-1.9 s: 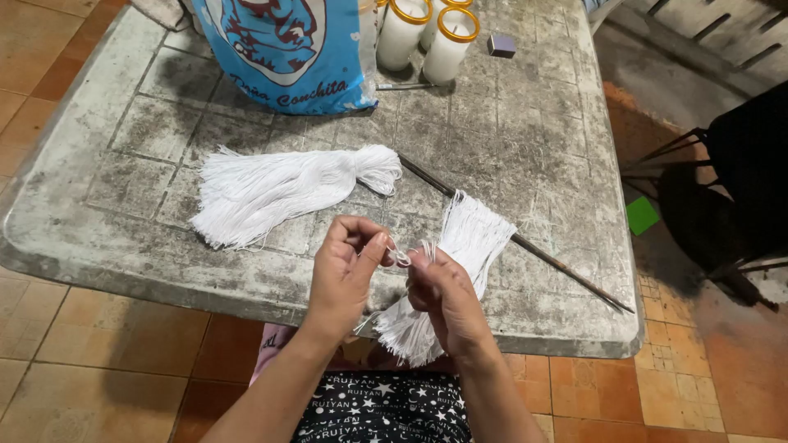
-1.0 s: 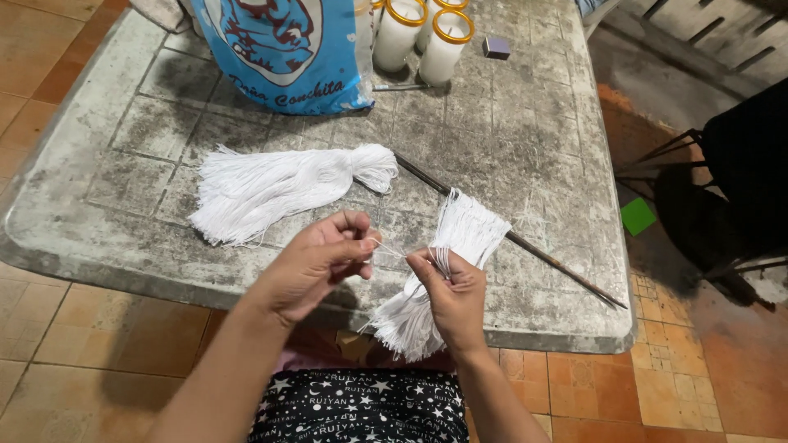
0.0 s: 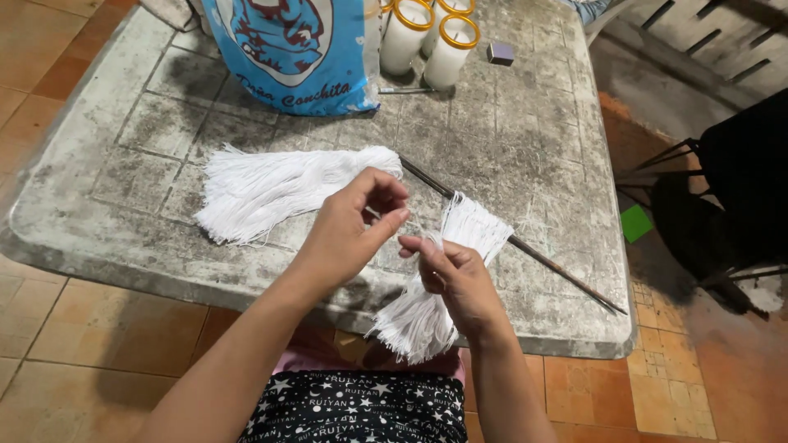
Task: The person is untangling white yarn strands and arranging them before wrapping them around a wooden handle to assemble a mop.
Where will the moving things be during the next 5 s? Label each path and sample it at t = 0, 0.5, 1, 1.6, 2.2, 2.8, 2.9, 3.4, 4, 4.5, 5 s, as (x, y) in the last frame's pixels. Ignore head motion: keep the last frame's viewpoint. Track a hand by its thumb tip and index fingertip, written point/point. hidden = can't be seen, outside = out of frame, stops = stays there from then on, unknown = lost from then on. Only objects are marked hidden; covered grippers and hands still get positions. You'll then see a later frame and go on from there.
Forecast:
small bunch of white yarn strands: (436, 249) (433, 242) (436, 243) (449, 244) (445, 247) (439, 250) (444, 248) (460, 251) (456, 249) (429, 250) (460, 237)
left hand: (405, 212)/(403, 197) (397, 207)/(392, 170) (416, 248)/(412, 249) (415, 248)/(413, 253) (410, 254)/(415, 263) (422, 244)/(420, 242) (414, 241)/(421, 241) (400, 246)/(397, 242) (420, 258)/(415, 258) (400, 258)/(402, 249) (327, 309)/(328, 313)
right hand: (424, 241)/(406, 242) (423, 240)/(415, 237) (425, 235)/(422, 238) (434, 241)/(429, 238) (437, 250)/(437, 254) (422, 263)/(423, 263) (443, 256)/(430, 259) (485, 237)/(469, 236) (431, 249)/(431, 253) (444, 234)/(438, 240) (510, 199)/(498, 185)

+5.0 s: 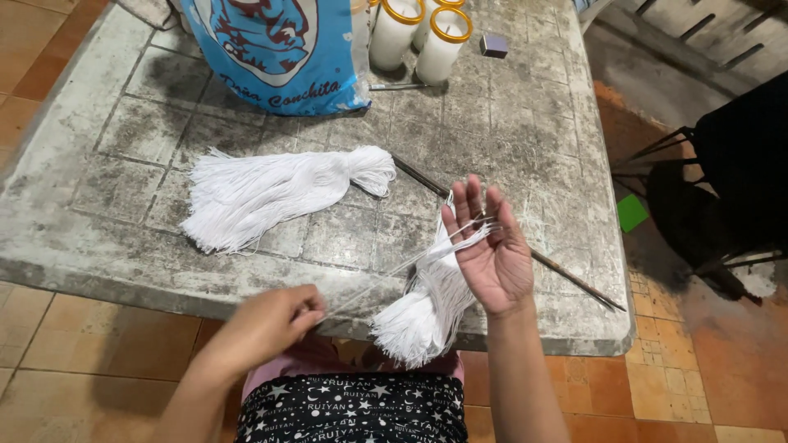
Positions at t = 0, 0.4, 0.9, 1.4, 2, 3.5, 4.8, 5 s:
small bunch of white yarn strands: (453, 242) (429, 243) (405, 242) (393, 239) (402, 248) (439, 228) (452, 236) (478, 205)
left hand: (319, 319)/(320, 323) (417, 265)/(411, 258) (329, 276)/(331, 304) (375, 247)/(372, 236) (376, 256)/(371, 258) (360, 227)/(355, 229) (372, 204)/(413, 195) (359, 243)/(377, 218)
right hand: (504, 202)/(491, 189) (448, 224)/(395, 212) (444, 203)/(416, 196) (418, 213)/(392, 191) (431, 219)/(402, 197) (418, 187)/(422, 184) (388, 244)/(400, 229) (447, 198)/(450, 192)

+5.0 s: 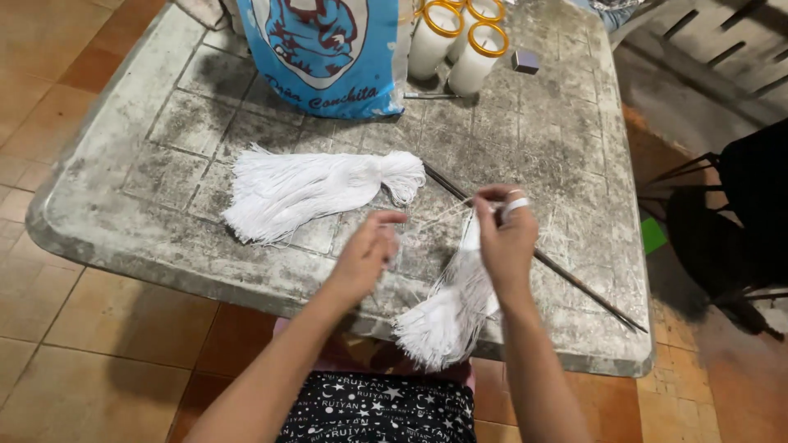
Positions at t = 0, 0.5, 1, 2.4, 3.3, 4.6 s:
small bunch of white yarn strands: (505, 212) (456, 240) (395, 252) (488, 247) (465, 261) (456, 235)
left hand: (387, 240)/(406, 218) (314, 260)/(315, 253) (342, 260)/(337, 258) (420, 259)/(409, 232) (436, 237)/(435, 237) (411, 264)/(388, 232)
right hand: (475, 203)/(478, 198) (435, 249)/(437, 231) (353, 265)/(358, 257) (446, 245)/(454, 244) (423, 264)/(429, 262) (415, 240)/(416, 232)

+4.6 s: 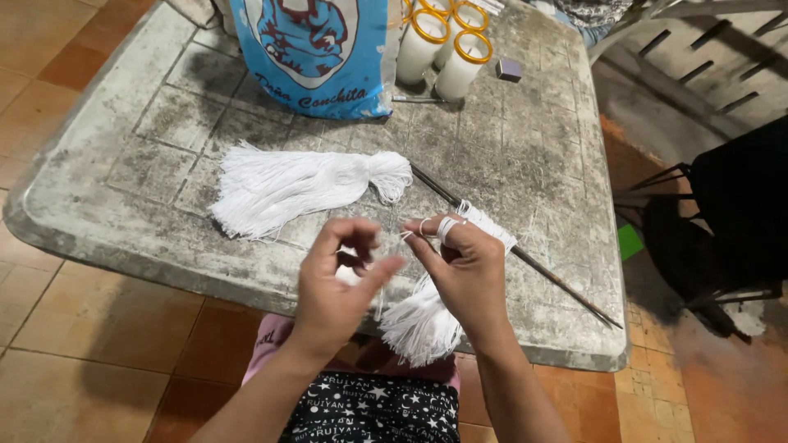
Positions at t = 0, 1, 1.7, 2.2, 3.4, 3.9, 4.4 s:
small bunch of white yarn strands: (443, 231) (462, 249) (453, 251) (444, 255) (446, 261) (455, 263) (453, 266)
left hand: (401, 258)/(378, 228) (417, 252)/(422, 238) (418, 248)/(426, 243) (411, 251)/(402, 246) (413, 254)/(413, 262) (412, 258)/(417, 270) (407, 259)/(408, 270)
right hand: (404, 236)/(405, 228) (421, 257)/(425, 251) (432, 253)/(428, 258) (423, 257)/(422, 259) (427, 261)/(430, 271) (427, 263)/(430, 265) (438, 265)/(427, 271)

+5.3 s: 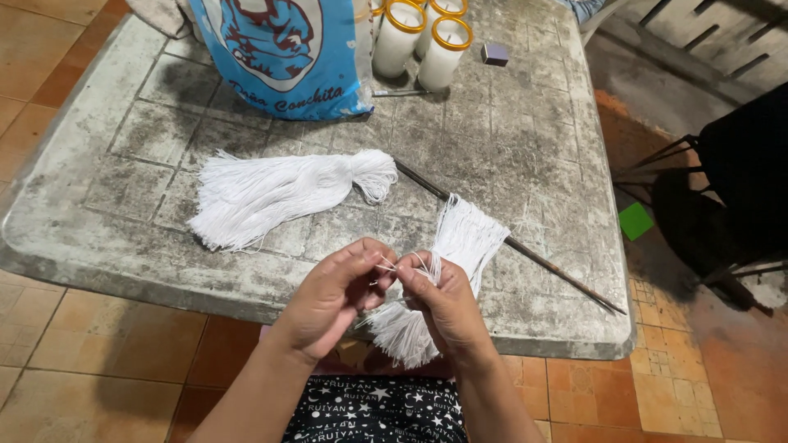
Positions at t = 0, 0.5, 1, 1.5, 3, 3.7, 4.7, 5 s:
small bunch of white yarn strands: (427, 268) (433, 267) (431, 250) (386, 257) (409, 192) (458, 229) (375, 250) (382, 241)
left hand: (373, 254)/(385, 262) (372, 245)/(375, 251) (395, 249)/(394, 252) (359, 232)/(376, 230) (356, 186)/(360, 176) (378, 202)/(413, 197) (321, 264)/(312, 261) (313, 229)/(330, 222)
right hand: (399, 266)/(400, 270) (413, 264)/(406, 271) (418, 235)/(396, 253) (421, 225)/(369, 213) (374, 205)/(387, 198) (411, 252)/(419, 233) (331, 269)/(332, 249) (338, 261)/(340, 252)

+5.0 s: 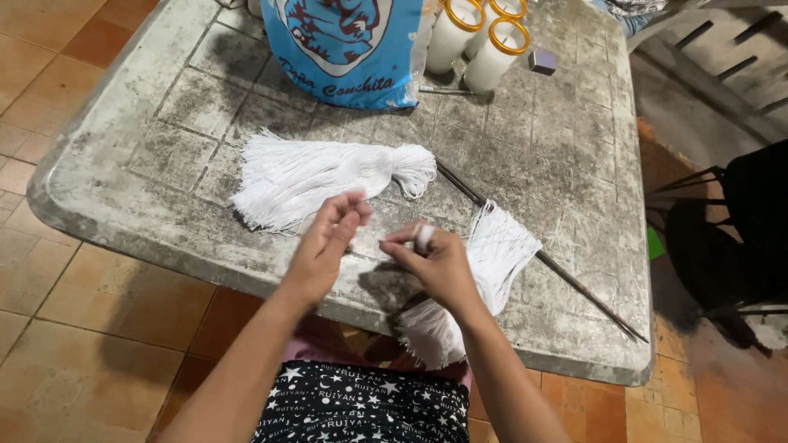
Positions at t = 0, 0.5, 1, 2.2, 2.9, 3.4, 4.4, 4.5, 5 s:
small bunch of white yarn strands: (426, 239) (560, 244) (469, 244) (496, 266) (497, 266) (486, 263) (481, 271) (481, 271) (499, 283)
left hand: (365, 219)/(377, 214) (364, 241)/(368, 246) (411, 263)/(409, 263) (452, 262)/(445, 259) (464, 277)/(463, 258) (446, 267)/(444, 268) (426, 262)/(419, 251) stops
right hand: (380, 253)/(382, 245) (539, 224)/(542, 229) (420, 253)/(423, 244) (460, 277)/(461, 272) (474, 264)/(459, 271) (468, 260)/(461, 271) (454, 279)/(449, 279) (455, 280)/(448, 275) (457, 279)/(453, 271)

